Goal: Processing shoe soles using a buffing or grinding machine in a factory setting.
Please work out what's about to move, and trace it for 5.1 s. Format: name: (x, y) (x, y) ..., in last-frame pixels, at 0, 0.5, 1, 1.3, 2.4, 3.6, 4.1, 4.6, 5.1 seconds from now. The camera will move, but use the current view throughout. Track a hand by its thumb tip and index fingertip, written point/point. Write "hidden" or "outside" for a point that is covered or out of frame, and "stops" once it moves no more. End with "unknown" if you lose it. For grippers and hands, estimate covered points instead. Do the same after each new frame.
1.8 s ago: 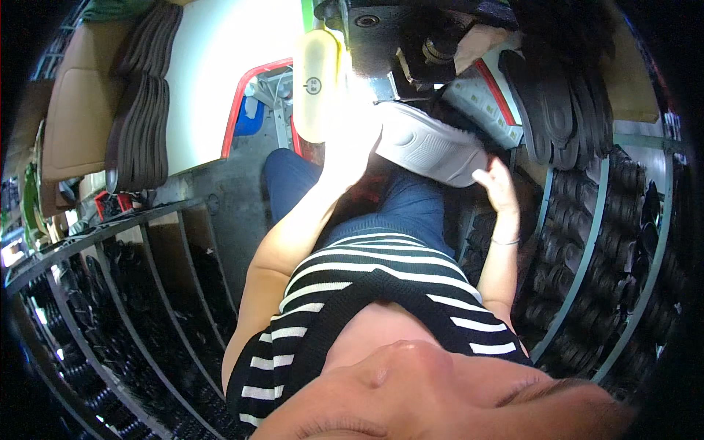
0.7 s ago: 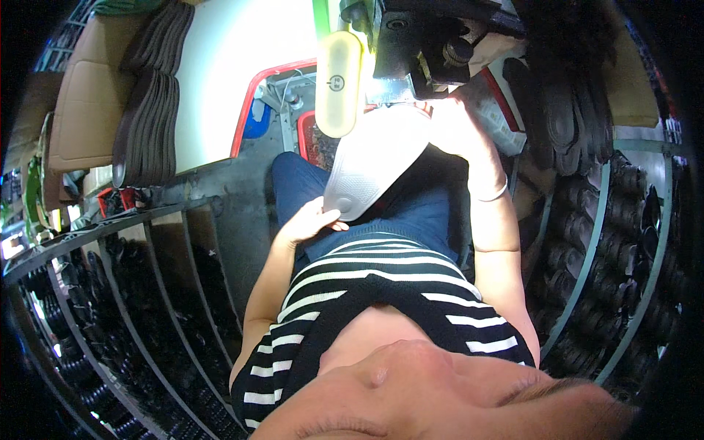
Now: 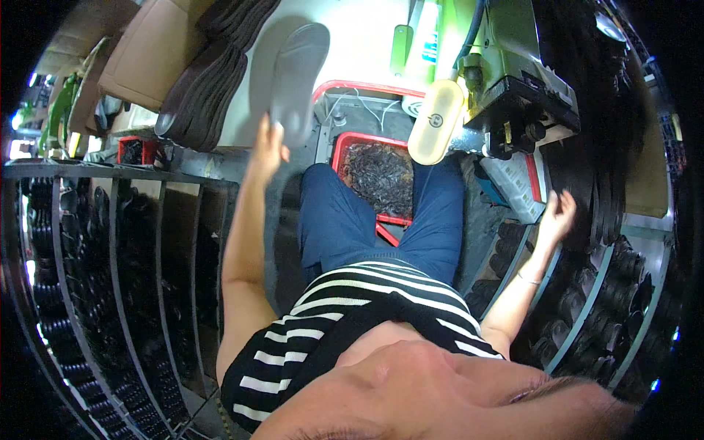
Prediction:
dark rubber shoe sole: (297, 82) (276, 17) (294, 19) stops
dark rubber shoe sole: (574, 181) (575, 191) (469, 198) (467, 201) (470, 176) (446, 200) (487, 179) (423, 171) (413, 195)
left hand: (282, 128)/(270, 120) (256, 49)/(256, 52) (432, 192)/(433, 175) (449, 169)/(450, 161) (385, 187)/(395, 193) (437, 169)/(432, 158) (420, 174)/(418, 154) (331, 159)/(337, 145) (350, 226)/(356, 217)
right hand: (550, 190)/(563, 188) (556, 220)/(563, 226) (485, 245)/(486, 229) (428, 247)/(427, 237) (532, 176)/(532, 162) (428, 259)/(429, 246) (547, 182)/(544, 175) (491, 176)/(494, 160) (455, 166)/(458, 166)

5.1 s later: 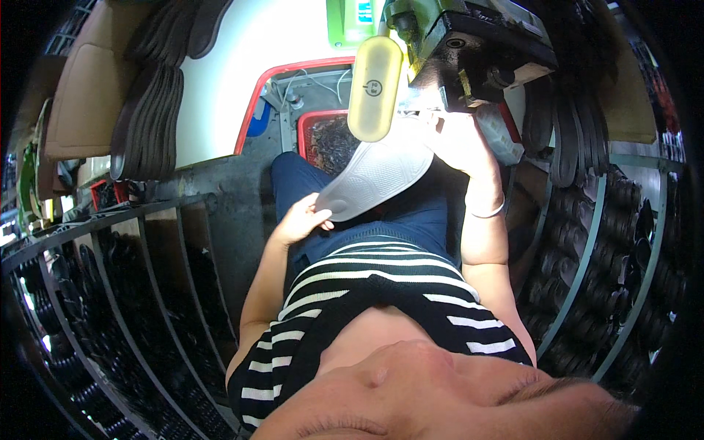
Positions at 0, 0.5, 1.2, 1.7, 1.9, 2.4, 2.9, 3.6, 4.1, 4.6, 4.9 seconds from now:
dark rubber shoe sole: (380, 170) (378, 159) (298, 122) (201, 23) (212, 17) (206, 21) stops
dark rubber shoe sole: (538, 113) (538, 113) (538, 113) (538, 125) (543, 129) (499, 142) (428, 158) (434, 151) (412, 151) (369, 158) (402, 169)
left hand: (329, 210)/(334, 199) (297, 179)/(301, 167) (287, 175)/(291, 169) (190, 54)/(196, 58) (198, 53)/(200, 55) (376, 135)/(376, 117) (406, 136)/(404, 121) (373, 144)/(373, 137) (332, 169)/(344, 163) (305, 189)/(312, 179) (401, 155)/(402, 138)
right hand: (422, 127)/(426, 126) (453, 127)/(451, 109) (434, 123)/(443, 122) (527, 160)/(538, 159) (535, 151)/(534, 153) (518, 192)/(515, 181) (414, 212)/(411, 202) (494, 165)/(495, 154) (494, 116)/(491, 104) (420, 133)/(419, 120) (418, 131)/(427, 121)

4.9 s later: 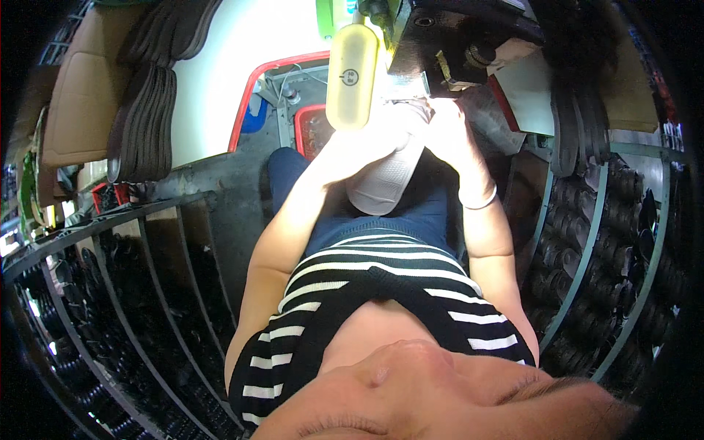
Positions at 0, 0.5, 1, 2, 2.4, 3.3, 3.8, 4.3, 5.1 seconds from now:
dark rubber shoe sole: (389, 161) (428, 155) (426, 129) (376, 144) (372, 144) (363, 143) (373, 144) (353, 144) (391, 150)
left hand: (390, 147)/(391, 129) (382, 129)/(379, 115) (347, 141)/(353, 133) (310, 179)/(311, 166) (298, 164)/(306, 161) (314, 170)/(314, 156) (306, 181)/(308, 164) (285, 161)/(284, 152) (383, 196)/(382, 186)
right hand: (406, 122)/(415, 111) (471, 183)/(472, 173) (511, 87)/(510, 76) (452, 114)/(456, 99) (451, 116)/(455, 86) (428, 127)/(426, 121) (480, 106)/(459, 95) (434, 124)/(436, 105) (385, 117)/(384, 101)

